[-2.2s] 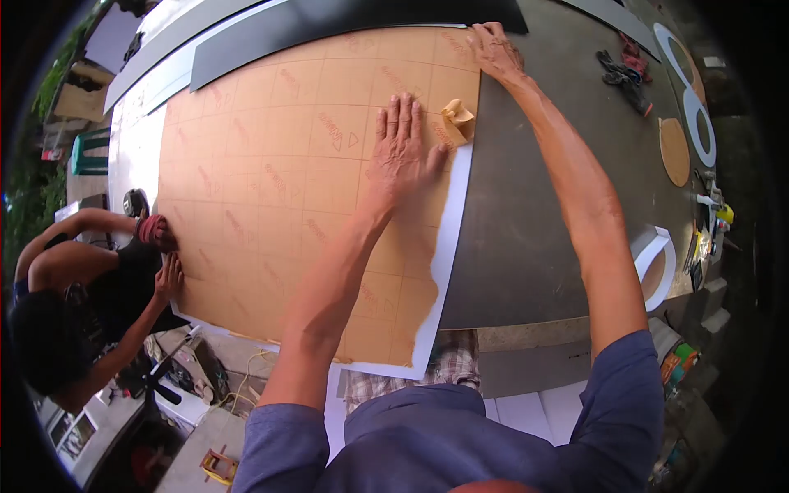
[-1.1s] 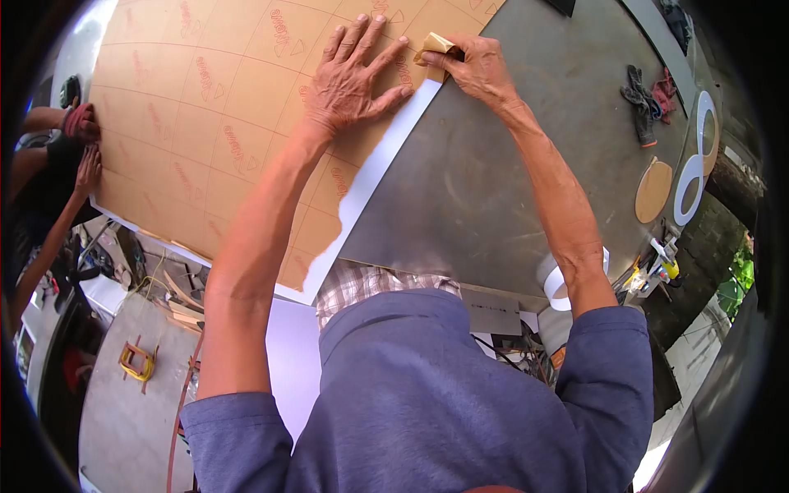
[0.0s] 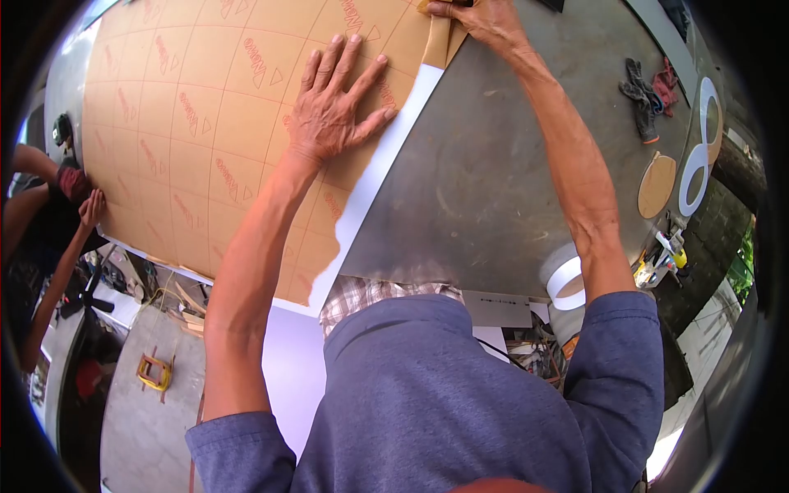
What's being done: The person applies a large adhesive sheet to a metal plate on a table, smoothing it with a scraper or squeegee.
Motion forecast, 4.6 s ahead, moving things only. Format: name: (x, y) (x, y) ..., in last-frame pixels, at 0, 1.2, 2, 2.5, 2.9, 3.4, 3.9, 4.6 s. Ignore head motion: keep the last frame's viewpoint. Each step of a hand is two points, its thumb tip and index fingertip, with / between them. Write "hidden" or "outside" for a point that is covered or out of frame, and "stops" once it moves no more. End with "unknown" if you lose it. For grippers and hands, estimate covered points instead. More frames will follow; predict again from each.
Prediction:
crumpled brown backing paper wad: (436, 18) outside outside hidden (476, 197) (395, 265) (376, 324) (363, 324)
right hand: (422, 5)/outside outside unknown

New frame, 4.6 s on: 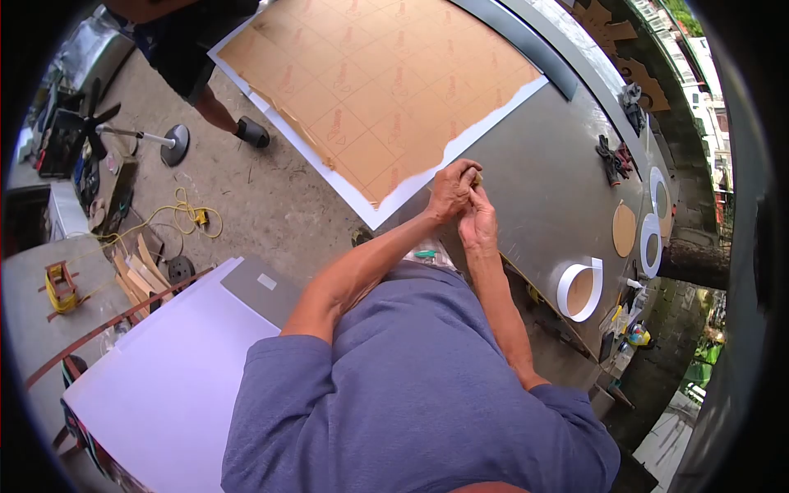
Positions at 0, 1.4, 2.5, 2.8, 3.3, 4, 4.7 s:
crumpled brown backing paper wad: (475, 180) (483, 147) (497, 54) (499, 38) (499, 36) (498, 31) (475, 22)
long black panel strip: (524, 37) (524, 37) (515, 21) (530, 10) (554, 33) (569, 27) (569, 27)
stack of pale blue panel strips: outside outside outside outside outside (475, 7) (484, 12)
left hand: (472, 169)/(477, 168) (478, 123)/(482, 129) (501, 45)/(493, 48) (500, 28)/(502, 31) (502, 21)/(499, 23) (499, 17)/(497, 18) (482, 7)/(474, 12)
right hand: (471, 186)/(467, 173) (478, 150)/(478, 142) (564, 88)/(568, 97) (572, 67)/(570, 68) (598, 90)/(600, 96) (548, 53)/(548, 60) (550, 58)/(549, 59)

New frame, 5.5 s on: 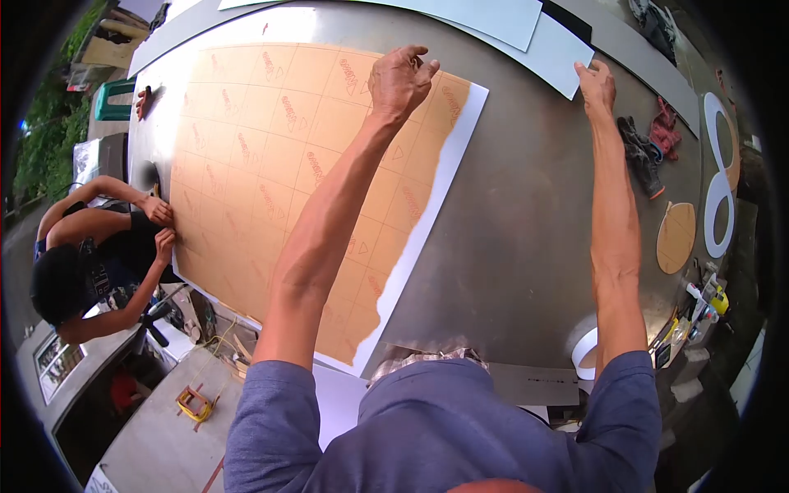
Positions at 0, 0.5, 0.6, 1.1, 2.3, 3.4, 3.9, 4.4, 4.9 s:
crumpled brown backing paper wad: hidden hidden hidden hidden hidden hidden hidden (433, 86) (460, 110)
stack of pale blue panel strips: (456, 15) (544, 68) stops
left hand: (440, 61)/(425, 52) (479, 86)/(429, 64) (478, 84)/(431, 64) (470, 81)/(443, 60) (467, 77)/(447, 54) (468, 76)/(452, 52) (463, 76)/(452, 55) (451, 80)/(438, 68) (437, 102)/(438, 80)
right hand: (575, 59)/(585, 60) (481, 90)/(496, 95) (481, 90)/(496, 95) (481, 91)/(494, 95) (485, 89)/(497, 92) (485, 91)/(500, 90) (481, 90)/(493, 93) (481, 89)/(491, 92) (452, 119)/(460, 98)

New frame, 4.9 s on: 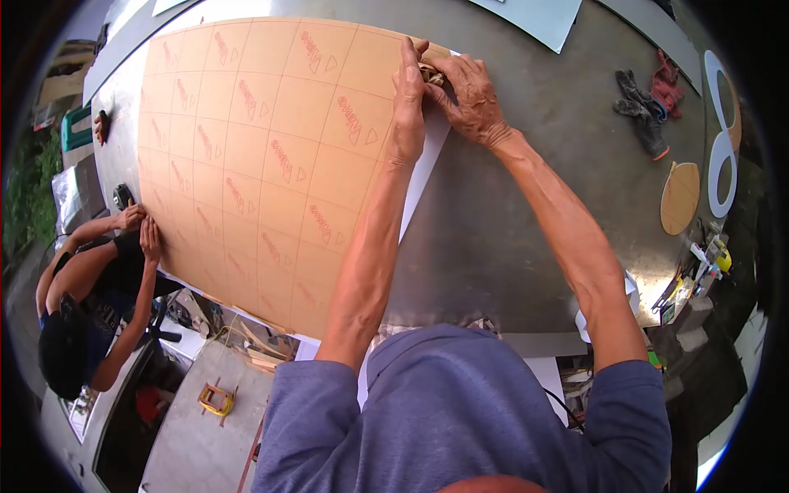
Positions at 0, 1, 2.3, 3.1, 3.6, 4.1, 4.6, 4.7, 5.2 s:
crumpled brown backing paper wad: (432, 75) (485, 55) stops
narrow brown backing paper strip: hidden (451, 56) (411, 46) (396, 41) (388, 39) (364, 40) (345, 33) (341, 33) (318, 38)
left hand: (401, 71)/(401, 44) (463, 54)/(450, 60) (402, 44)/(393, 50) (435, 43)/(408, 49) (387, 40)/(370, 43) (352, 42)/(334, 49) (327, 34)/(312, 40) (320, 34)/(306, 41) (286, 46)/(274, 52)
right hand: (423, 87)/(430, 62) (470, 55)/(484, 42) (475, 57)/(485, 47) (466, 54)/(481, 40) stops

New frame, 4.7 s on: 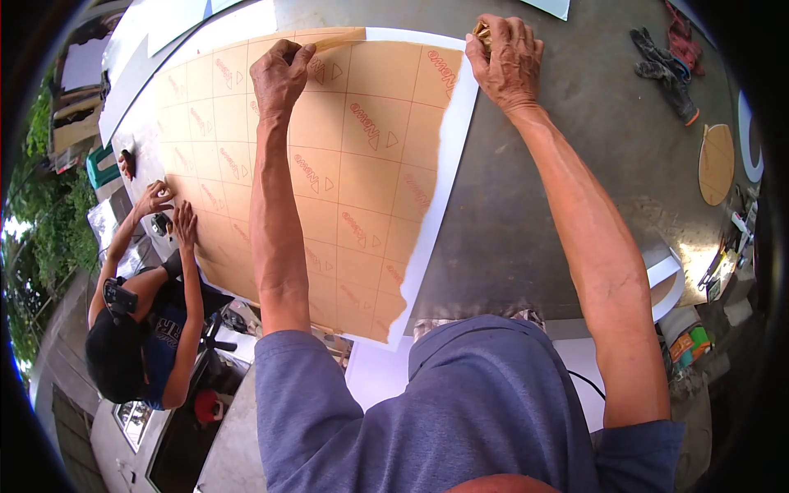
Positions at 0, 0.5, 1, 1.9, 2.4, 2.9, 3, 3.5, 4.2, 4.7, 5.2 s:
narrow brown backing paper strip: (335, 39) (315, 48) (306, 46) (320, 40) (310, 40) (287, 45) (282, 47) (257, 57) (244, 68) (232, 73) (244, 45)
left hand: (313, 45)/(302, 54) (284, 63)/(275, 70) (274, 63)/(276, 44) (317, 45)/(307, 50) (299, 45)/(292, 53) (268, 58)/(264, 66) (261, 60)/(256, 69) (230, 80)/(229, 85) (215, 101)/(216, 106) (201, 110)/(204, 117) (234, 51)/(214, 46)

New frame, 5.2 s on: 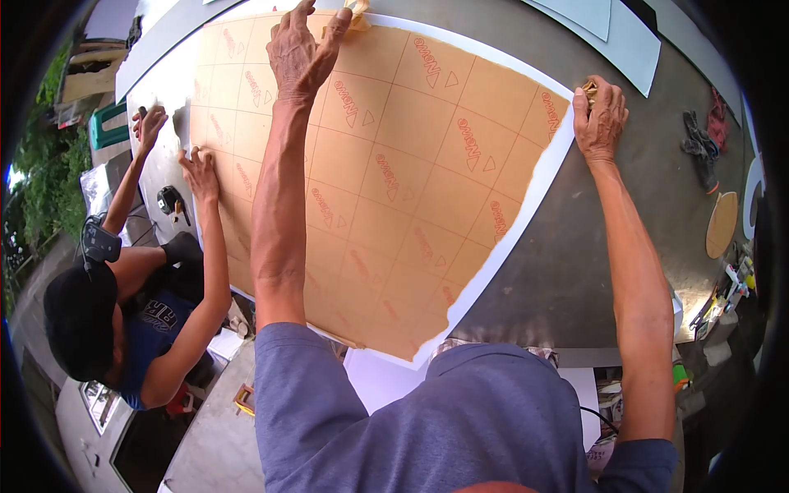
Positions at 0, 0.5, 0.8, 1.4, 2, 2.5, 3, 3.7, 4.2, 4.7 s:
narrow brown backing paper strip: (355, 15) (329, 19) (313, 22) (289, 28) (268, 33) (257, 32) (274, 24) (256, 25) (239, 29) (225, 29)
left hand: (345, 17)/(316, 4) (335, 19)/(326, 25) (311, 21)/(301, 27) (279, 33)/(272, 44) (249, 42)/(249, 53) (226, 44)/(230, 41) (277, 31)/(267, 30) (245, 32)/(247, 33) (220, 38)/(221, 41) (201, 46)/(206, 39)

